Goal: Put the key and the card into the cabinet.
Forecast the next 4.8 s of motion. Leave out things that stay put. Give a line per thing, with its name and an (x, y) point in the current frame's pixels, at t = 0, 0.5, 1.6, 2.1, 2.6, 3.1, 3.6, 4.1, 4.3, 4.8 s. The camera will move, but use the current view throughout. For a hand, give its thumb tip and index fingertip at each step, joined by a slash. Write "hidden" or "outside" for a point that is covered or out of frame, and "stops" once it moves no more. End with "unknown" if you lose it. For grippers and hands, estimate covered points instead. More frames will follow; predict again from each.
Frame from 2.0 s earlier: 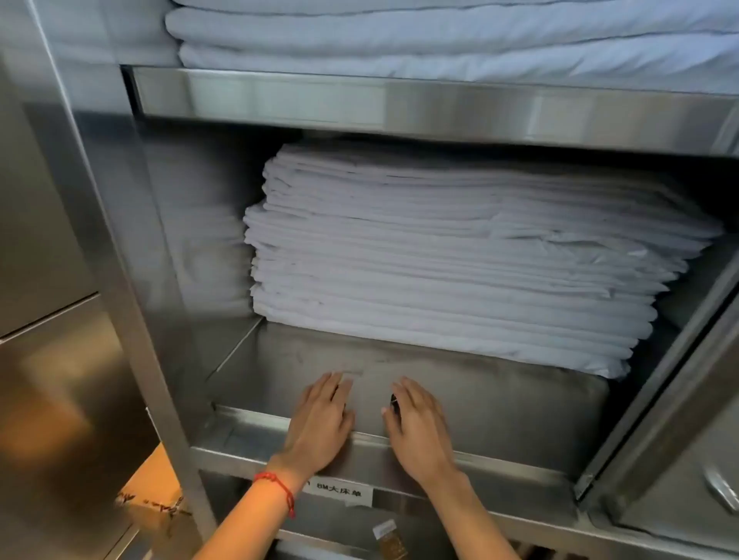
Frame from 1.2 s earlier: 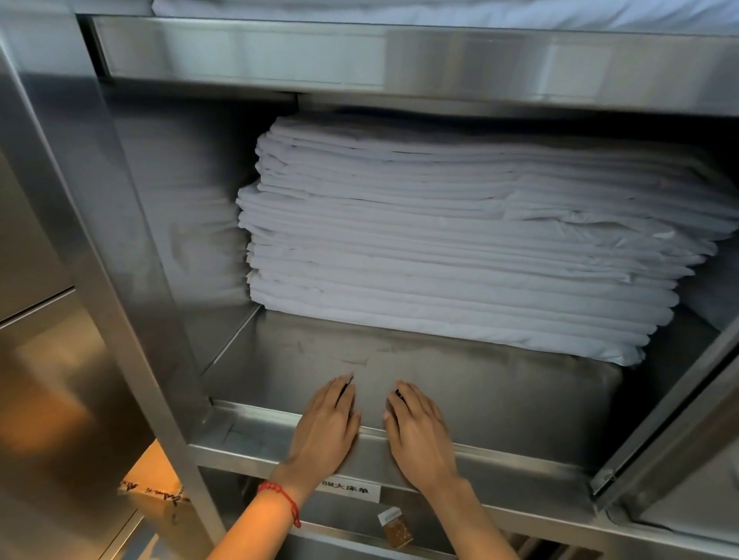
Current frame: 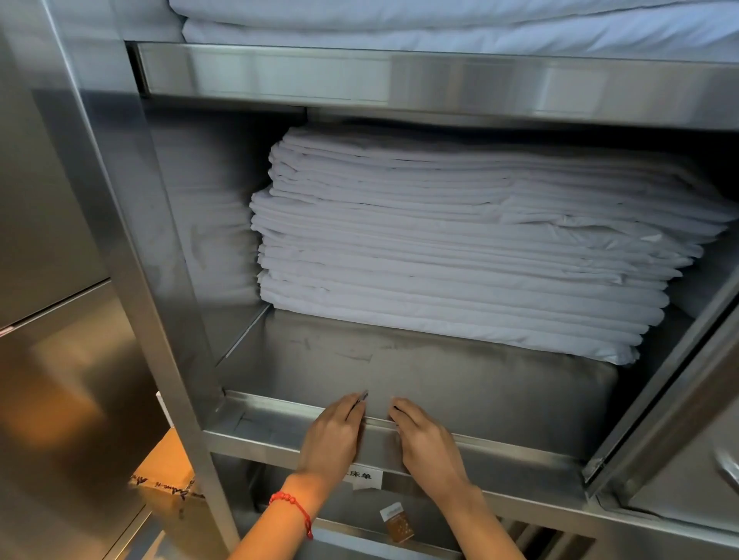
black-headed key: (361, 398) (363, 402) (363, 418) (330, 423) (177, 478) outside outside outside outside hidden
left hand: (352, 449)/(364, 410) (350, 457)/(362, 420) (357, 436)/(361, 426) (324, 449)/(327, 430) (206, 524)/(203, 480) outside outside outside outside outside
right hand: (405, 457)/(387, 423) (405, 460)/(388, 423) (410, 449)/(392, 417) (389, 438)/(362, 423) (278, 471)/(251, 450) (40, 545)/(24, 521) outside outside outside outside

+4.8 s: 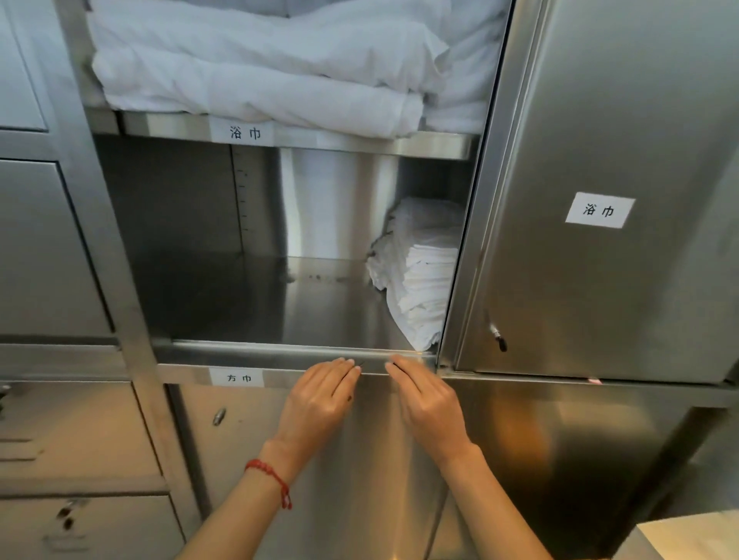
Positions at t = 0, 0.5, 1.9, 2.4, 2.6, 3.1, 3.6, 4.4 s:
black-headed key: hidden hidden (286, 292) (284, 295) (284, 294) (285, 303) (286, 312) (280, 311)
left hand: (350, 373)/(355, 366) (304, 335)/(311, 328) (283, 310)/(291, 307) (281, 314)/(291, 313) (280, 313)/(291, 311) (283, 324)/(291, 315) (292, 335)/(293, 317) (298, 324)/(295, 326)
right hand: (404, 374)/(389, 360) (350, 337)/(337, 326) (316, 309)/(307, 303) (311, 314)/(303, 311) (311, 314)/(304, 311) (315, 335)/(307, 317) (305, 322)/(303, 317) (302, 319)/(302, 319)

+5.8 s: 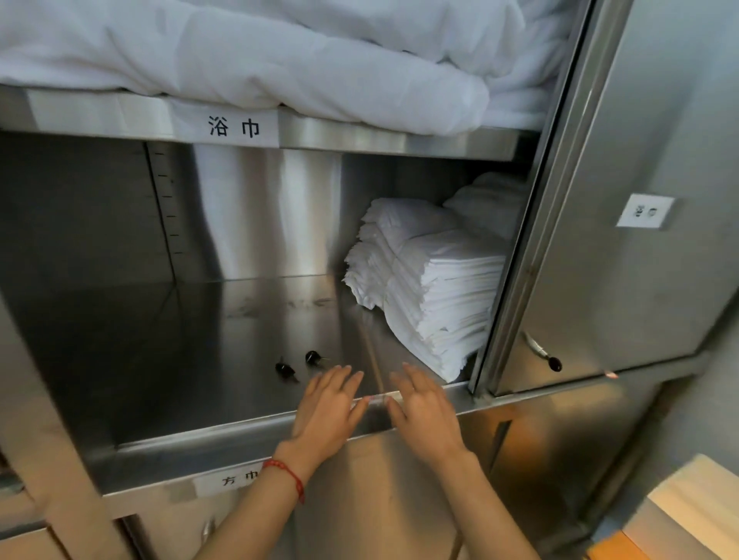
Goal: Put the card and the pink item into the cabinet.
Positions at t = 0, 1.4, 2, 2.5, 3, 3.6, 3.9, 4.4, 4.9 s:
left hand: (364, 400)/(353, 397) (735, 555)/(703, 514) outside unknown
right hand: (388, 392)/(391, 368) outside outside unknown

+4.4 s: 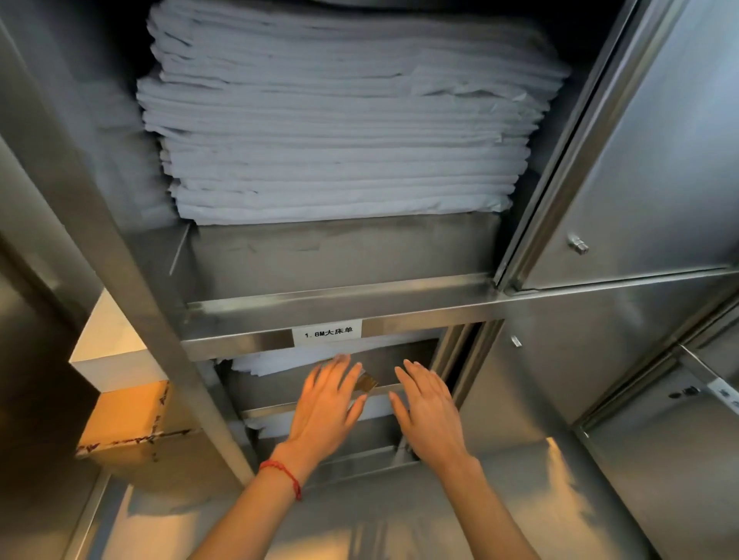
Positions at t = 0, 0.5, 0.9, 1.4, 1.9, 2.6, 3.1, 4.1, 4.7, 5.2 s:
brown and white card: (366, 382) (366, 382) (366, 382) (366, 382) (366, 382) (366, 382) (366, 382) (354, 381) (354, 386) (353, 391)
small pink block: (332, 363) (332, 363) (332, 363) (332, 363) (332, 363) (332, 363) (332, 363) (340, 364) (339, 368) (342, 378)
left hand: (362, 395)/(355, 373) (366, 394)/(360, 366) (364, 400)/(354, 380) (358, 388)/(349, 377) (346, 393)/(340, 375) (342, 379)/(340, 359) (339, 377)/(337, 362) (330, 388)/(335, 365) (332, 392)/(335, 368) (335, 384)/(338, 374)
right hand: (393, 391)/(397, 375) (389, 387)/(390, 373) (387, 390)/(386, 373) (376, 393)/(376, 378) (367, 390)/(368, 378) (357, 388)/(360, 376) (357, 394)/(358, 376) (359, 384)/(358, 381) (369, 413)/(358, 383) (367, 408)/(357, 388)

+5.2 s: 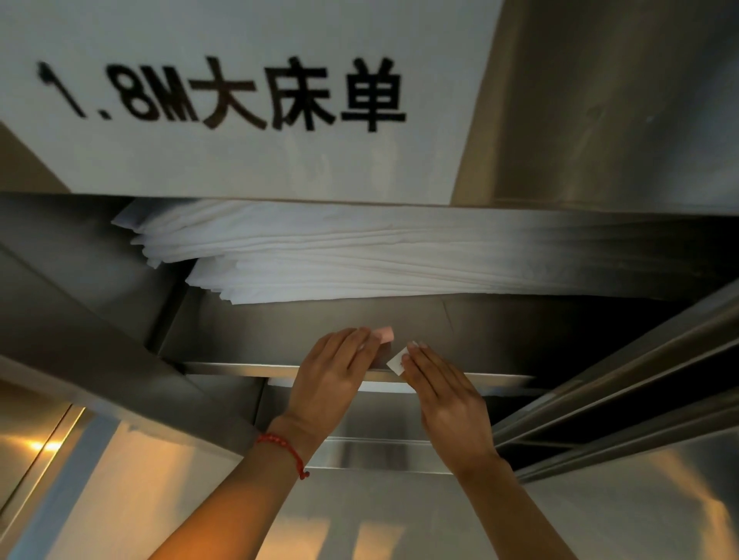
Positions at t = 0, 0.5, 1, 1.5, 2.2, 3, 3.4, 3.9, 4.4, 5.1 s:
brown and white card: (401, 363) (397, 370) (395, 393) (305, 487) hidden hidden hidden hidden hidden hidden
small pink block: (381, 336) (364, 378) outside hidden hidden hidden hidden hidden hidden hidden
left hand: (363, 348)/(373, 327) (343, 362)/(363, 341) (312, 409)/(329, 378) (172, 525)/(214, 462) unknown
right hand: (422, 401)/(410, 360) (418, 382)/(406, 356) (434, 411)/(407, 374) (382, 499)/(339, 439) unknown

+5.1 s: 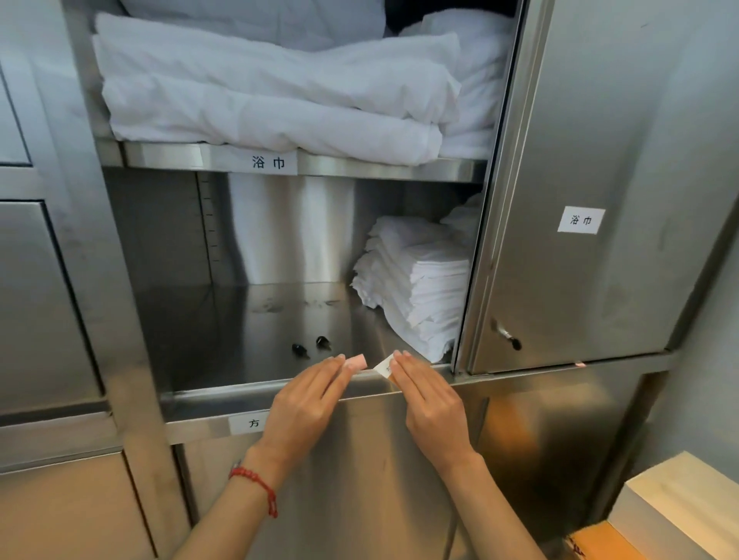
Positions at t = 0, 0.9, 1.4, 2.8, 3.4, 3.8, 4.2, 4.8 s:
brown and white card: (386, 367) (346, 327) (321, 326) (308, 347) stops
small pink block: (356, 364) (322, 327) (298, 318) (283, 334) stops
left hand: (328, 372)/(351, 357) (304, 360)/(318, 330) (280, 338)/(294, 319) (268, 359)/(281, 337) (266, 371)/(280, 344) (271, 373)/(283, 343) (275, 374)/(285, 341) (288, 349)/(289, 342)
right hand: (409, 380)/(394, 357) (368, 328)/(351, 317) (344, 320)/(326, 320) (325, 356)/(310, 342) (315, 350)/(307, 350) (309, 352)/(308, 348) (310, 349)/(309, 346) (313, 337)/(312, 341)

